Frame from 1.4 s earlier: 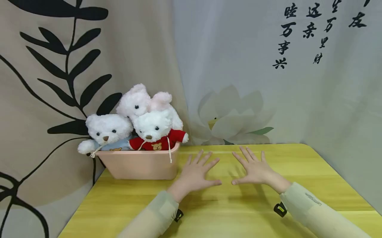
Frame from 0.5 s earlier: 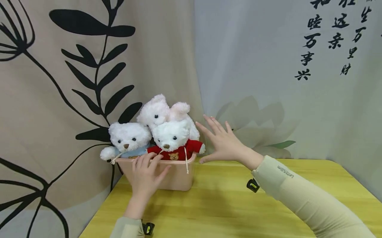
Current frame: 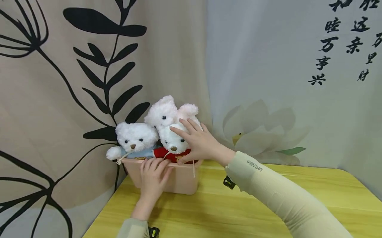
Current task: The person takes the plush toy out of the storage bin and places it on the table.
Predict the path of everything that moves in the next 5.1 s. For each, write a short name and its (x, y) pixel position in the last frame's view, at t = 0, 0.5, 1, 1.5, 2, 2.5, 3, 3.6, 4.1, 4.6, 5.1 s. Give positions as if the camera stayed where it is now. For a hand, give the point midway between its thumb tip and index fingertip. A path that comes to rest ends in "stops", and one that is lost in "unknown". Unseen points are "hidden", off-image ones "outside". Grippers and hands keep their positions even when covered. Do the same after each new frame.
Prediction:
pale pink teddy bear: (170, 115) (170, 115) (170, 115) (164, 115) (183, 114) (188, 113) (209, 102) (237, 112) (249, 141) (248, 152) (247, 154)
right hand: (172, 145) (165, 143) (160, 134) (149, 120) (171, 109) (182, 104) (209, 84) (237, 93) (241, 123) (240, 137) (238, 142)

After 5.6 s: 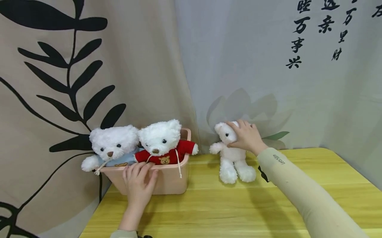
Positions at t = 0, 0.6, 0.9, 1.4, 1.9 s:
right hand: (223, 134) (197, 129) (162, 145) (146, 142) (153, 132)

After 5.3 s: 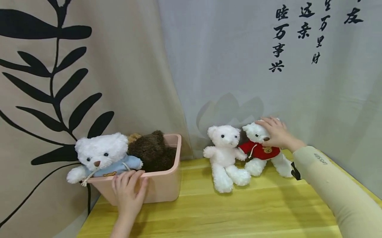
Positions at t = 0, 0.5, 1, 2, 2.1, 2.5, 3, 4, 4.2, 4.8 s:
white teddy bear in blue hoodie: (104, 159) (104, 159) (104, 159) (104, 159) (104, 159) (105, 160) (106, 159) (108, 159) (109, 158) (117, 154)
right hand: (255, 133) (247, 123) (165, 126) (99, 153) (102, 153) (103, 159) (103, 149) (103, 152) (105, 150) (108, 138)

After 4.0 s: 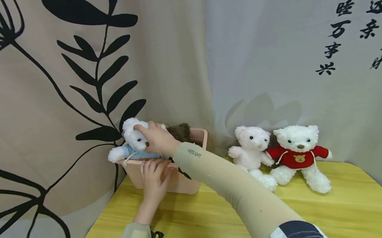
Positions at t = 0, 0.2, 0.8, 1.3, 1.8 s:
white teddy bear in blue hoodie: (138, 145) (140, 145) (147, 142) (185, 106) (255, 90)
right hand: (136, 139) (138, 137) (143, 126) (183, 85) (258, 63)

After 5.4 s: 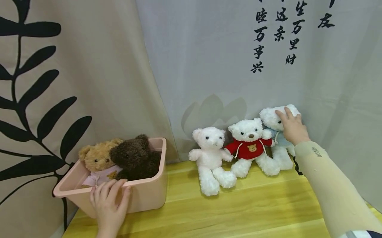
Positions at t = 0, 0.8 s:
right hand: (278, 119) (212, 118)

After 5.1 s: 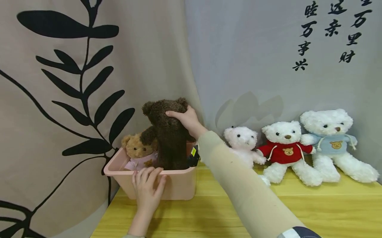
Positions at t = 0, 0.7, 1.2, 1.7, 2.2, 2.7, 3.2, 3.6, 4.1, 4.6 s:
dark brown teddy bear: (170, 134) (211, 102) (256, 168) (256, 202) (249, 197) (251, 199) (243, 205) stops
right hand: (175, 107) (225, 64) (265, 123) (256, 162) (250, 159) (250, 152) (227, 125) (179, 118) (148, 127) (140, 126)

